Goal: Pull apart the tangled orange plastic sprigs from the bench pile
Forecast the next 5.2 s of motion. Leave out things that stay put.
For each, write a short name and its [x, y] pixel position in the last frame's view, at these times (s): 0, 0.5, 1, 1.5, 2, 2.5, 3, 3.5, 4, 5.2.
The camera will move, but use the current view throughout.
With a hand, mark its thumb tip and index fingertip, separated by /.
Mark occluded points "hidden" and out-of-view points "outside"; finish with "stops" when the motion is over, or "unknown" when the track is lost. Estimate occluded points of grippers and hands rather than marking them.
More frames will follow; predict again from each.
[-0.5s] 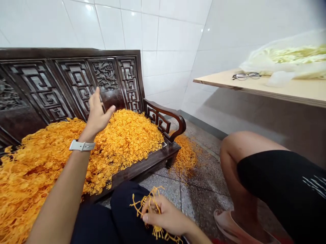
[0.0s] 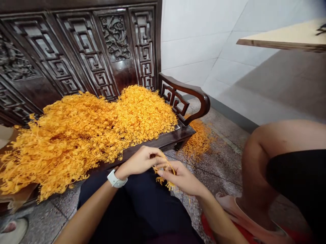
orange plastic sprig: [166, 171] [166, 168] [170, 161] [162, 164] [141, 205] [143, 194] [152, 138] [151, 139] [142, 144] [138, 136]
left hand: [167, 161]/[165, 164] [157, 163]/[154, 167] [159, 155]/[156, 165] [156, 145]/[155, 152] [131, 130]/[132, 132] [125, 95]/[125, 103] [149, 133]/[154, 142] [144, 139]/[143, 144] [133, 127]/[136, 137] [127, 124]/[126, 125]
right hand: [158, 171]/[158, 176] [158, 174]/[157, 179] [163, 156]/[160, 155] [154, 158]/[156, 155] [130, 217]/[128, 216] [131, 204]/[134, 205] [155, 132]/[154, 118] [158, 130]/[159, 126] [163, 133]/[147, 127] [141, 185]/[142, 190]

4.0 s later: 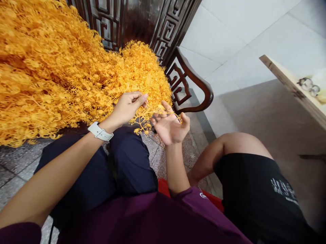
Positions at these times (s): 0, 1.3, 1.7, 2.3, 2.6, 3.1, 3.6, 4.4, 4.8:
orange plastic sprig: [152, 117] [137, 107] [113, 95] [133, 99] [137, 109] [121, 106] [133, 103] [154, 105] [154, 110]
left hand: [153, 94]/[147, 107] [131, 88]/[128, 89] [120, 66]/[114, 74] [134, 76]/[130, 81] [147, 84]/[142, 94] [130, 84]/[126, 93] [140, 86]/[136, 92] [154, 99]/[152, 92] [160, 103]/[151, 103]
right hand: [182, 113]/[160, 100] [137, 155]/[137, 160] [177, 141]/[172, 136] [166, 70]/[158, 71] [153, 80]/[152, 75] [178, 145]/[176, 143] [163, 86]/[161, 85] [157, 100]/[155, 102] [153, 106]/[151, 108]

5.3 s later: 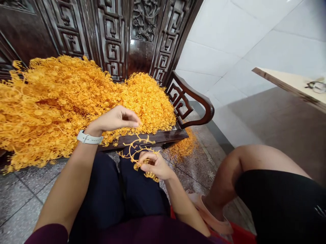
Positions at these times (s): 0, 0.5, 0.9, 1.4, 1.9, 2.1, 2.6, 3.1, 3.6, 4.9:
orange plastic sprig: [141, 153] [144, 166] [147, 159] [167, 133] [156, 136] [146, 136] [109, 75] [109, 90] [127, 112] [104, 99]
left hand: [136, 126]/[135, 125] [139, 98]/[136, 87] [129, 108]/[124, 90] [159, 127]/[157, 132] [139, 107]/[137, 113] [133, 103]/[133, 107] [99, 87]/[100, 90] [97, 84]/[97, 87] [127, 91]/[125, 95] [105, 88]/[101, 89]
right hand: [140, 169]/[139, 168] [146, 181]/[144, 178] [150, 156]/[148, 157] [171, 127]/[171, 128] [164, 137]/[157, 137] [147, 144]/[148, 154] [126, 180]/[138, 199] [164, 84]/[144, 94] [148, 106]/[145, 107] [172, 243]/[168, 224]

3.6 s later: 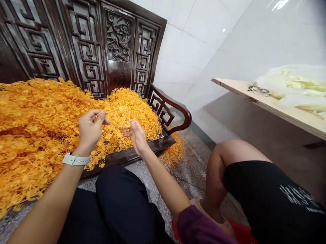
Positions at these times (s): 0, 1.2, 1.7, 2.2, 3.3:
orange plastic sprig: [110, 130] [84, 119] [105, 126] [119, 129] [95, 125]
left hand: [107, 111]/[106, 114] [85, 109]/[80, 110] [95, 110]/[96, 114] [114, 115]/[115, 119] [87, 109]/[87, 111]
right hand: [130, 122]/[128, 123] outside [135, 119]/[133, 119] [131, 123]/[133, 120] [127, 223]/[128, 207]

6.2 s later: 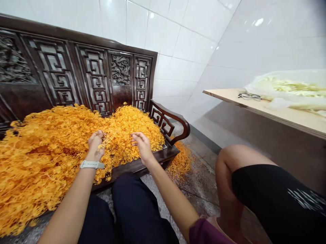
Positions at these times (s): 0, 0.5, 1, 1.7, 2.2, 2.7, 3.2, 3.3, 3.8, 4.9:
orange plastic sprig: [110, 141] [121, 143] [116, 150] [120, 139] [135, 140] [133, 141] [134, 140] [135, 142] [132, 147] [100, 140]
left hand: [105, 132]/[102, 134] [115, 133]/[112, 135] [116, 135]/[109, 138] [120, 130]/[119, 133] [134, 139]/[128, 137] [131, 136]/[124, 134] [133, 139]/[128, 136] [134, 139]/[132, 137] [126, 129]/[125, 136] [97, 126]/[94, 133]
right hand: [131, 135]/[130, 134] [131, 154]/[130, 159] [126, 170]/[128, 184] [152, 149]/[145, 152] [154, 141]/[153, 137] [149, 146]/[153, 139] [145, 141]/[149, 134] [142, 144]/[146, 136] [142, 150]/[145, 149] [142, 126]/[135, 135]

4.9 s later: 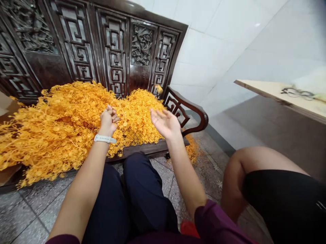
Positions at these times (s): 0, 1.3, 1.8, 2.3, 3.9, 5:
orange plastic sprig: [117, 119] [121, 120] [131, 122] [148, 123] hidden hidden
left hand: [115, 105]/[112, 110] [119, 112]/[115, 112] [125, 111]/[125, 114] [145, 115]/[145, 118] [149, 128]/[149, 128] [132, 133]/[131, 134]

